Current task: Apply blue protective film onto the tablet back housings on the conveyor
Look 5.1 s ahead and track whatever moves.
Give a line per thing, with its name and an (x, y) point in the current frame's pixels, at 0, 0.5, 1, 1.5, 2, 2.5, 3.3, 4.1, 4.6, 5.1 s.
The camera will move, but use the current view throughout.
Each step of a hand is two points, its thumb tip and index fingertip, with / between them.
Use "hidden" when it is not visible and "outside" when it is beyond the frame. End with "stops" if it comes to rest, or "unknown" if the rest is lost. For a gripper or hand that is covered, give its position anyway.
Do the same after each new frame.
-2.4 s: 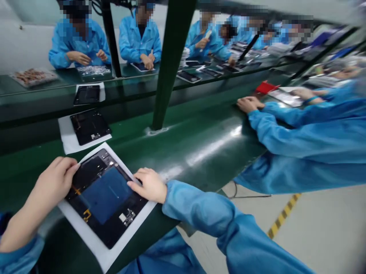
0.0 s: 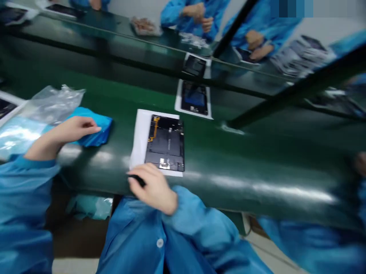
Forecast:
black tablet back housing on white foam sheet: (165, 143) (165, 143) (165, 143) (165, 143) (165, 143) (165, 143) (165, 143) (164, 143) (166, 144) (175, 147)
blue protective film sheet: hidden hidden (87, 116) (76, 161) (60, 195) (20, 229) (137, 182) (178, 122) (172, 135) (179, 148)

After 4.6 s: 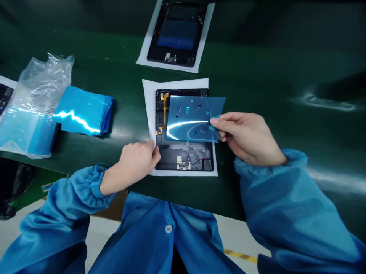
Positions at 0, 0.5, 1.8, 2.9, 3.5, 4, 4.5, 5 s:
black tablet back housing on white foam sheet: (184, 131) (196, 138) (199, 135) (198, 137) (198, 137) (197, 138) (195, 138) (190, 138)
blue protective film sheet: (194, 119) (203, 139) (204, 140) (202, 140) (201, 140) (200, 139) (198, 139) (195, 137)
left hand: (154, 148)/(149, 153) (166, 154)/(170, 150) (170, 156)/(171, 153) (170, 156)/(172, 151) (176, 154)/(177, 135) (179, 149)/(176, 125) (176, 149)/(173, 124) (181, 140)/(193, 137)
right hand: (205, 121)/(216, 123) (216, 139)/(224, 141) (218, 141)/(224, 145) (214, 141)/(221, 145) (213, 142)/(221, 145) (212, 140)/(219, 144) (209, 139)/(216, 142) (213, 131)/(214, 134)

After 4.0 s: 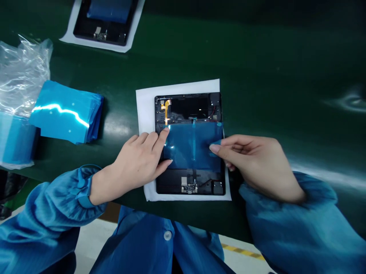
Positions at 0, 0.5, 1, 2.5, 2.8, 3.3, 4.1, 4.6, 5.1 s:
black tablet back housing on white foam sheet: (190, 144) (188, 144) (182, 143) (174, 140) (174, 140) (174, 140) (174, 140) (169, 141) (179, 122)
blue protective film sheet: (193, 146) (194, 148) (193, 146) (164, 152) (170, 145) (174, 143) (176, 145) (173, 144) (189, 125)
left hand: (169, 157)/(167, 129) (167, 156)/(164, 127) (171, 146)/(186, 142) (155, 163)/(151, 114) unknown
right hand: (205, 148)/(215, 151) (202, 147)/(212, 149) (207, 139)/(210, 139) (160, 187)/(157, 163) (193, 156)/(185, 141) (196, 150)/(185, 139) (187, 149)/(183, 131) (198, 152)/(198, 133) (211, 130)/(199, 135)

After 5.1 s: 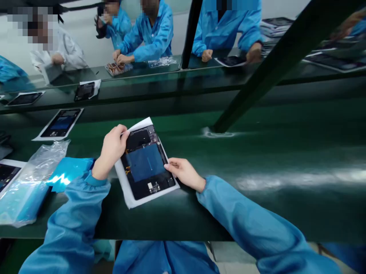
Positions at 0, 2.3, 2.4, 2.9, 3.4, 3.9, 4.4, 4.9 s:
black tablet back housing on white foam sheet: (146, 162) (152, 108) stops
blue protective film sheet: (145, 162) (152, 108) stops
left hand: (127, 131)/(127, 131) (173, 165)/(175, 159) (170, 163)/(172, 156) (164, 160)/(167, 148) (165, 163)/(169, 151) (161, 161)/(169, 148) (160, 161)/(166, 150) (162, 162)/(167, 150)
right hand: (164, 163)/(164, 168) (155, 160)/(152, 154) (164, 152)/(159, 147) (163, 155)/(158, 145) (156, 162)/(151, 153) (152, 160)/(150, 153) (152, 161)/(150, 152) (155, 161)/(151, 153)

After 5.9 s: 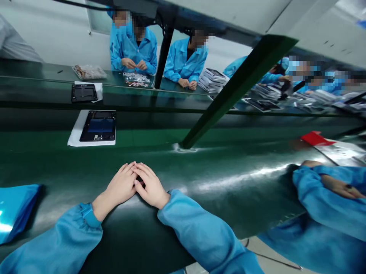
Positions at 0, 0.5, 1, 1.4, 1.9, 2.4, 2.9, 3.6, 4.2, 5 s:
left hand: (135, 179)/(141, 167) (122, 159)/(124, 168) (136, 174)/(136, 177) (142, 186)/(142, 186) (137, 182)/(142, 183) (135, 180)/(139, 181) stops

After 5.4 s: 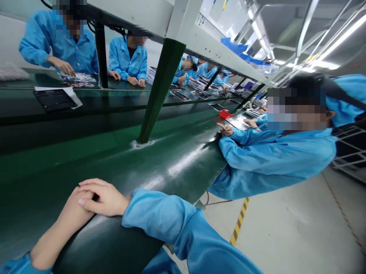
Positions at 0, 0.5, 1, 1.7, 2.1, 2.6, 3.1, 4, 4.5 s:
left hand: (97, 198)/(100, 195) (98, 198)/(100, 199) (97, 196)/(103, 191) (91, 188)/(83, 197) (82, 182)/(85, 178) (98, 197)/(104, 197) stops
right hand: (76, 205)/(73, 192) (77, 206)/(73, 192) (79, 205)/(79, 177) (97, 181)/(97, 181) (113, 164)/(99, 163) (87, 195)/(77, 191) stops

